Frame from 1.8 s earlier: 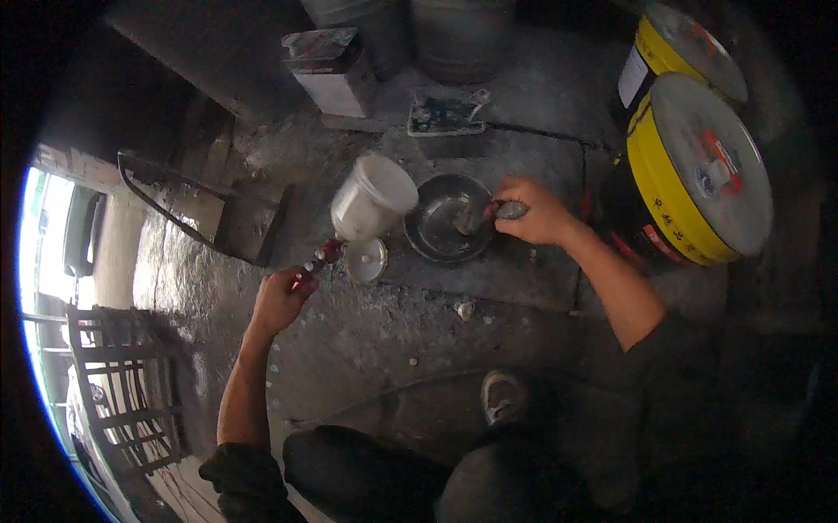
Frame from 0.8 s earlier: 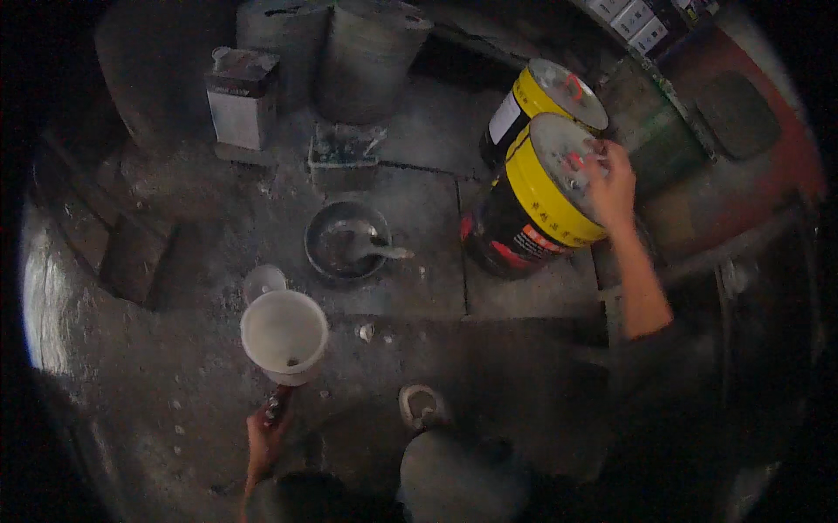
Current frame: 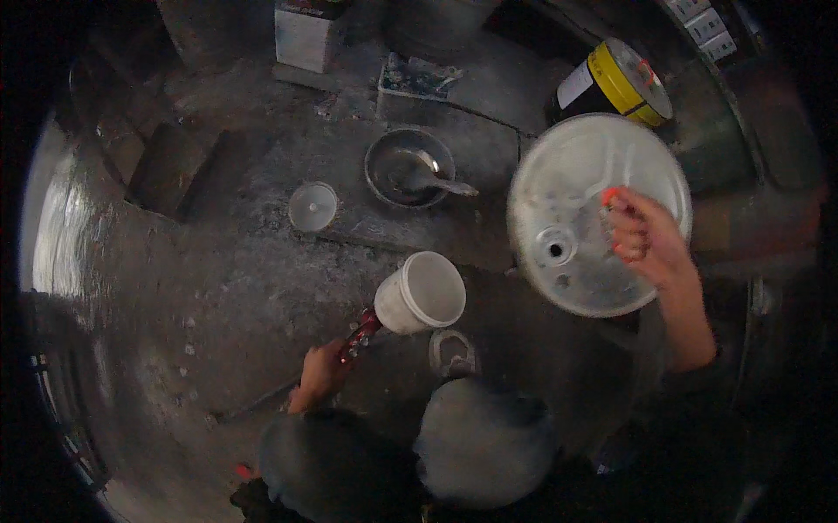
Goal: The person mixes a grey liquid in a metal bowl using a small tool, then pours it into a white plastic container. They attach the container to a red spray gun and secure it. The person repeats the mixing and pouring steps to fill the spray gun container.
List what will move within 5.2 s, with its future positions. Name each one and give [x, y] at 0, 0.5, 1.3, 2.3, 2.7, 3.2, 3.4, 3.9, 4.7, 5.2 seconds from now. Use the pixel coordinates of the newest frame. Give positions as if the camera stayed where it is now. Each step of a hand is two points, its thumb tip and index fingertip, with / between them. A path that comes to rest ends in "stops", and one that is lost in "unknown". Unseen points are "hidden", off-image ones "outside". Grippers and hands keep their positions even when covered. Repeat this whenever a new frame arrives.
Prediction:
red spray gun with white cup: [386, 311] [373, 329] [366, 334] [370, 302] [314, 190] [306, 189] [306, 188] [310, 193] [313, 203] [311, 225]
black and yellow drum with red handle: [600, 216] [513, 237] [506, 244] [621, 186] [610, 185] stops
small metal spray gun air cap: hidden hidden hidden hidden [348, 200] [350, 201] [355, 202] [358, 214] [364, 229] [363, 245]
left hand: [358, 358]/[346, 352] [345, 370]/[335, 369] [336, 373]/[332, 370] [356, 335]/[353, 314] [320, 250]/[318, 259] [316, 250]/[314, 258] [321, 251]/[319, 254] [303, 248]/[311, 252] [303, 249]/[312, 259] [304, 281]/[310, 291]
right hand: [623, 188]/[620, 208] [465, 265]/[468, 286] [441, 279]/[441, 296] [660, 158]/[652, 168] [649, 150]/[642, 159] [560, 153]/[569, 127] [436, 194]/[432, 155] [347, 250]/[340, 212] [368, 212]/[347, 217] [358, 267]/[341, 236]

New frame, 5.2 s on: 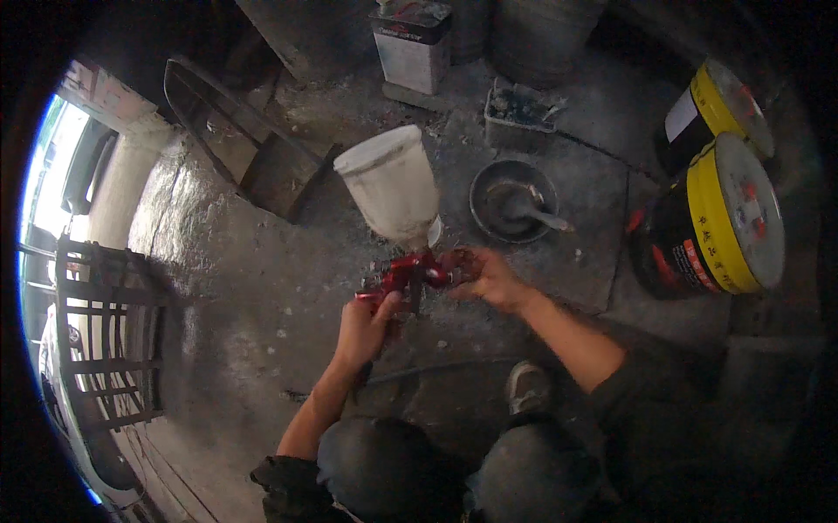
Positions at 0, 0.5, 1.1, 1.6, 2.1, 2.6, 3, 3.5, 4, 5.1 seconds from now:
red spray gun with white cup: [409, 243] [378, 310] [388, 347] [387, 356] [425, 319] [453, 304] [454, 306] [461, 357] [457, 343] [459, 317]
round translucent cup lid: [420, 226] [420, 226] [417, 228] [440, 209] [558, 173] [465, 252] [467, 271] [499, 339] [498, 327] [507, 293]
small metal spray gun air cap: [457, 268] [463, 266] hidden hidden hidden [492, 231] [496, 248] hidden hidden hidden
left hand: [395, 294]/[400, 304] [375, 354]/[373, 357] [372, 388]/[362, 392] [376, 395]/[367, 396] [405, 362]/[395, 364] [429, 347]/[415, 347] [426, 348]/[412, 346] [436, 373]/[423, 363] [434, 363]/[421, 353] [433, 349]/[423, 342]
right hand: [450, 288]/[437, 256] [447, 275]/[448, 256] [426, 223]/[438, 208] [458, 199]/[469, 204] [566, 163]/[574, 147] [477, 272]/[480, 234] [495, 303]/[458, 233] [553, 344]/[470, 358] [534, 360]/[458, 295] [511, 329]/[491, 253]

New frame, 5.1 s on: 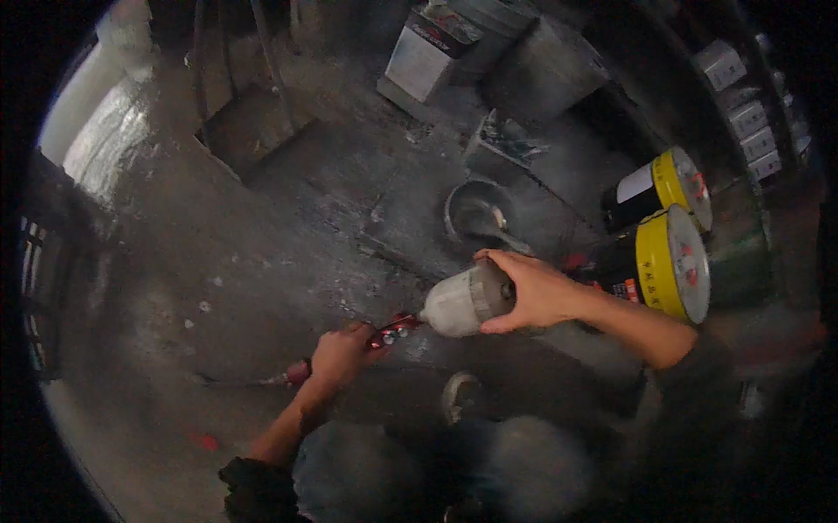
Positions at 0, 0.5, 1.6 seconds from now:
red spray gun with white cup: [427, 315] [404, 288] [440, 182]
round translucent cup lid: [495, 293] [448, 247] [451, 113]
small metal spray gun air cap: hidden [516, 218] [522, 252]
left hand: [385, 347]/[373, 339] [369, 325]/[360, 320] [430, 227]/[421, 233]
right hand: [491, 328]/[478, 256] [500, 245]/[501, 210] [533, 222]/[523, 228]

